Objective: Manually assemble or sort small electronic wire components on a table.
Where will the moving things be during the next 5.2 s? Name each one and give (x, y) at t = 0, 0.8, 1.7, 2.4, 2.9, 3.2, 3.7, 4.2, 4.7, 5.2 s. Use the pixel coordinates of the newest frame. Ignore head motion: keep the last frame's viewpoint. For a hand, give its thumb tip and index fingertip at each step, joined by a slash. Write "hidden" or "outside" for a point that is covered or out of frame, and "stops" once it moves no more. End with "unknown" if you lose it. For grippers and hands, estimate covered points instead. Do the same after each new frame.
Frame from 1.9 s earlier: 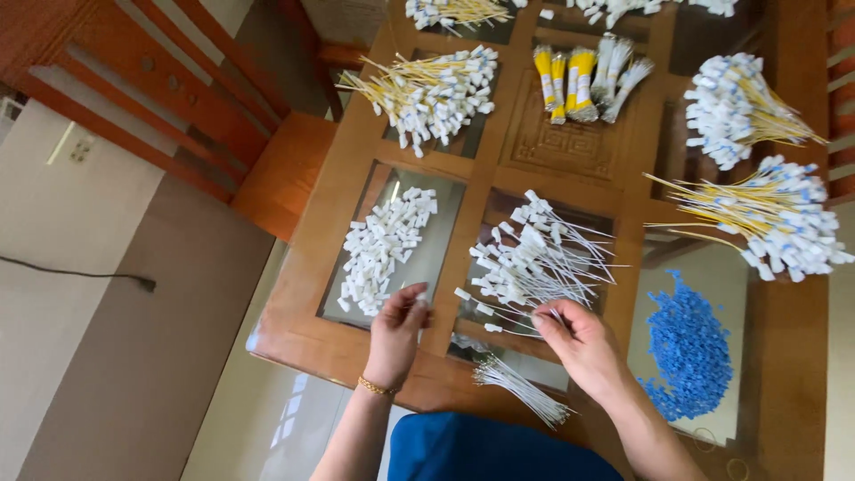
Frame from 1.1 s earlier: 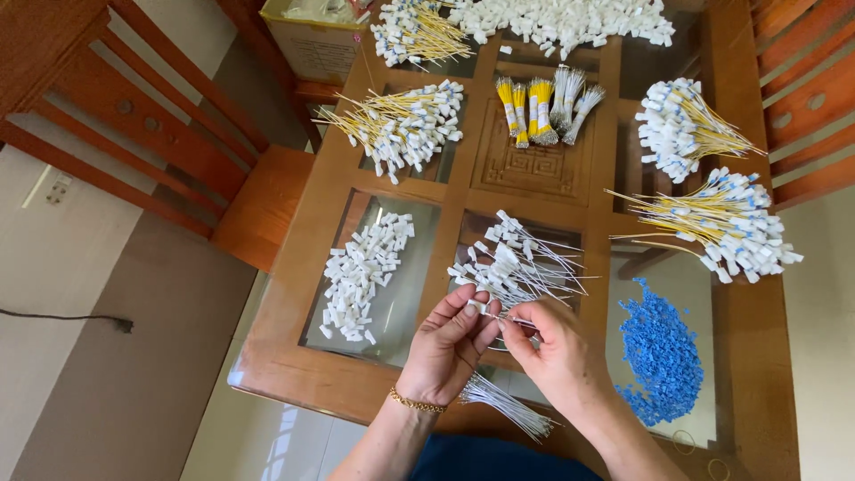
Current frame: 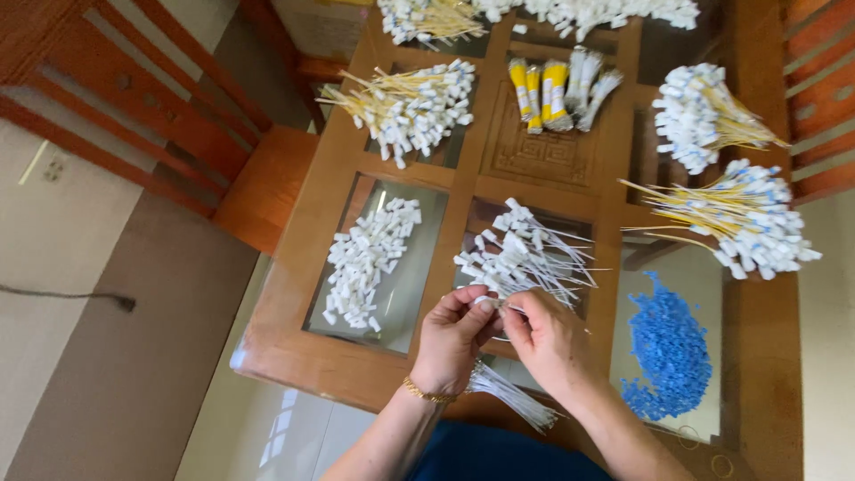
small bunch of white wires: (516, 309) (534, 287) (534, 310) (530, 309) (527, 313) (523, 316) (502, 321) (525, 301) (545, 312) (545, 315)
white plastic connector: hidden hidden (499, 303) (488, 293) (490, 299) (493, 303) (484, 312) hidden hidden hidden
white plastic connector: hidden hidden hidden hidden hidden hidden hidden hidden (442, 298) (485, 301)
left hand: (483, 308)/(483, 293) (384, 330)/(381, 322) (495, 305)/(500, 305) (471, 291)/(485, 277) (475, 296)/(489, 284) (479, 300)/(489, 289) (471, 311)/(476, 300) (365, 336)/(359, 325) (444, 306)/(443, 293) (490, 312)/(490, 297)
right hand: (509, 315)/(511, 310) (524, 295)/(522, 295) (515, 316)/(510, 308) (518, 319)/(521, 318) (515, 320)/(519, 310) (516, 320)/(519, 315) (500, 321)/(504, 321) (516, 305)/(511, 300) (517, 304)/(516, 300) (524, 322)/(517, 310)

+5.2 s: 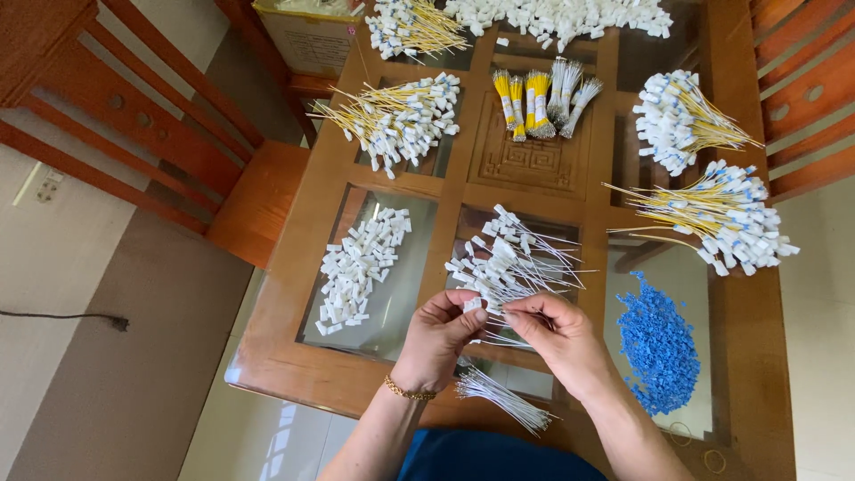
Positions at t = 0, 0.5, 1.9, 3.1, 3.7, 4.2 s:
white plastic connector: (473, 305) (483, 305) (490, 310) (475, 293) (486, 310) (485, 313)
left hand: (479, 315)/(478, 301) (468, 298)/(474, 292) (478, 303)/(476, 314) (469, 304)/(477, 280) (474, 314)/(482, 300) (469, 312)/(478, 301)

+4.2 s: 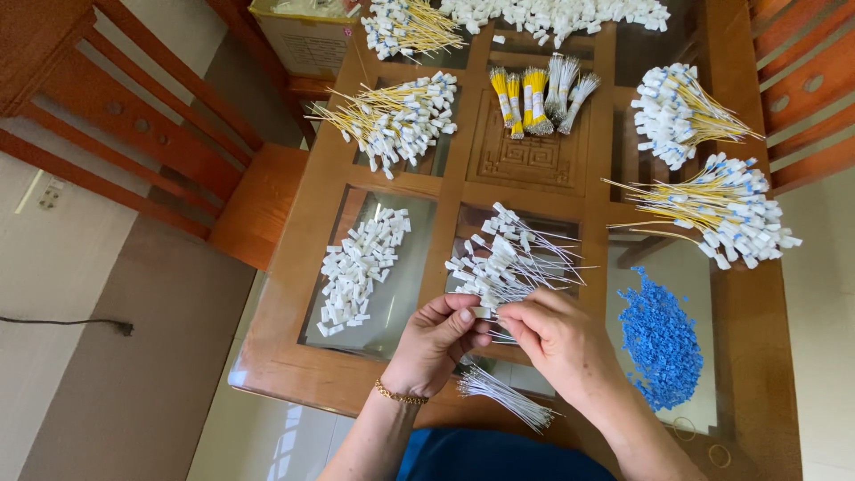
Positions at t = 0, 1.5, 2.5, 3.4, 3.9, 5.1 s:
handful of white wires: hidden hidden (500, 341) (516, 330) (505, 318) (527, 324)
white plastic connector: hidden hidden hidden hidden (420, 303) (483, 324)
left hand: (465, 313)/(474, 301) (412, 354)/(410, 345) (486, 339)/(493, 320) (361, 341)/(361, 320) (419, 311)/(422, 288) (487, 335)/(493, 317)
right hand: (510, 321)/(504, 314) (489, 399)/(502, 378) (497, 358)/(496, 365) (503, 339)/(495, 331) (493, 330)/(485, 313) (508, 334)/(518, 328)

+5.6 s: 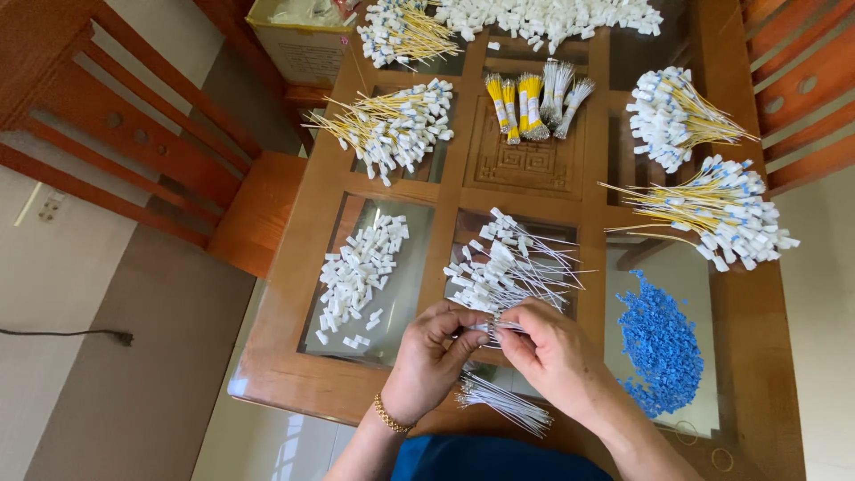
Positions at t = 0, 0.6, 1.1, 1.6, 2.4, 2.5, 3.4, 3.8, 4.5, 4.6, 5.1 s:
handful of white wires: (513, 326) (564, 289) (536, 309) (551, 322) (541, 319) (540, 318) (533, 323) (528, 323) (578, 282) (561, 299) (534, 321)
left hand: (482, 338)/(485, 325) (473, 319)/(472, 300) (385, 328)/(371, 313) (412, 300)/(409, 287) (483, 324)/(488, 304) (485, 326)/(489, 308) (483, 327)/(489, 312) (489, 326)/(497, 315) (403, 330)/(404, 309) (386, 342)/(373, 318) (409, 316)/(409, 308)
right hand: (502, 338)/(504, 330) (561, 295)/(549, 289) (526, 319)/(520, 310) (525, 322)/(522, 312) (523, 333)/(520, 317) (523, 335)/(520, 321) (518, 337)/(514, 327) (520, 336)/(519, 330) (572, 297)/(573, 291) (555, 314)/(554, 307) (517, 327)/(511, 322)

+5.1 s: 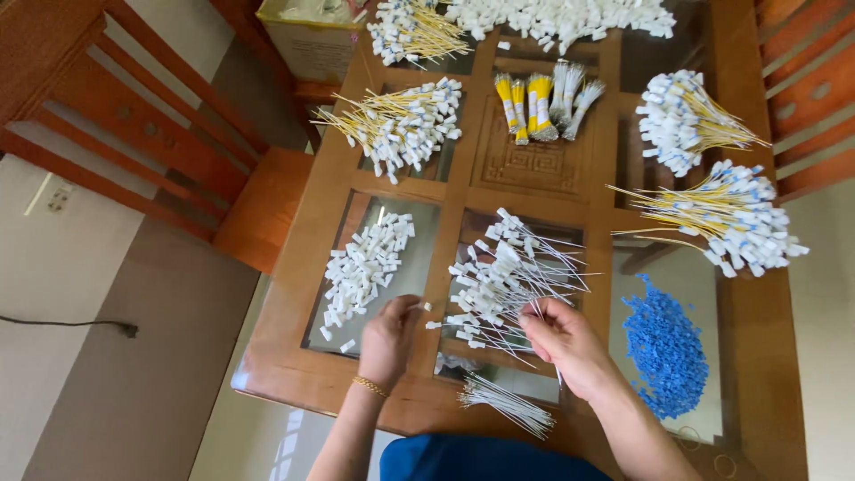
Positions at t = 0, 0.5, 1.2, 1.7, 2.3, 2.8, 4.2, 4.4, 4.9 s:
handful of white wires: (542, 319) (543, 323) (535, 319) (546, 321) (545, 320) (546, 324) (514, 308) (517, 303) (534, 315)
white plastic connector: (425, 306) (504, 315) (509, 315) (496, 314) (505, 319) (496, 314) hidden hidden hidden
white plastic connector: (347, 346) (347, 346) (347, 346) (347, 346) (347, 346) (347, 346) (347, 346) (380, 336) (466, 308)
left hand: (416, 312)/(417, 304) (498, 318)/(504, 321) (503, 319)/(506, 320) (491, 317)/(501, 302) (496, 319)/(504, 312) (483, 313)/(489, 302) (429, 327)/(417, 308) (362, 353)/(348, 339) (463, 315)/(467, 306)
right hand: (525, 325)/(519, 320) (523, 332)/(520, 325) (521, 329)/(516, 316) (526, 330)/(520, 313) (525, 331)/(520, 323) (527, 333)/(529, 326) (514, 313)/(505, 314) (513, 306)/(508, 306) (515, 318)/(516, 314)

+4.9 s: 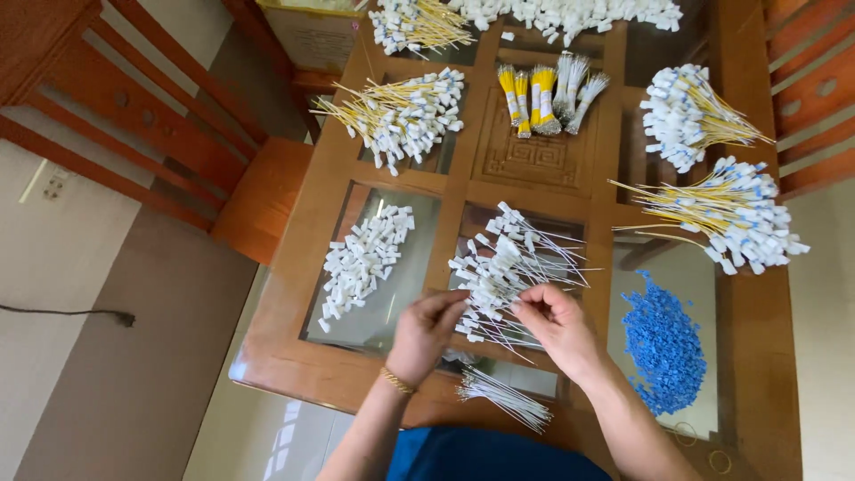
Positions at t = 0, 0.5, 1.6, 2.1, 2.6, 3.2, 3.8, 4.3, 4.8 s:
handful of white wires: (534, 307) (537, 309) (527, 309) (519, 296) (527, 290) (531, 306) stops
white plastic connector: (466, 299) (503, 303) (501, 308) hidden hidden hidden hidden hidden hidden
left hand: (463, 306)/(467, 297) (495, 302)/(502, 298) (490, 307)/(496, 300) (418, 294)/(403, 281) (332, 327)/(322, 324) (495, 299)/(496, 291) (492, 305)/(496, 306) (486, 300)/(491, 294) (494, 306)/(496, 296)
right hand: (515, 310)/(516, 306) (515, 311)/(511, 307) (515, 314)/(513, 313) (514, 302)/(505, 306) (524, 297)/(513, 289) (514, 310)/(514, 308) stops

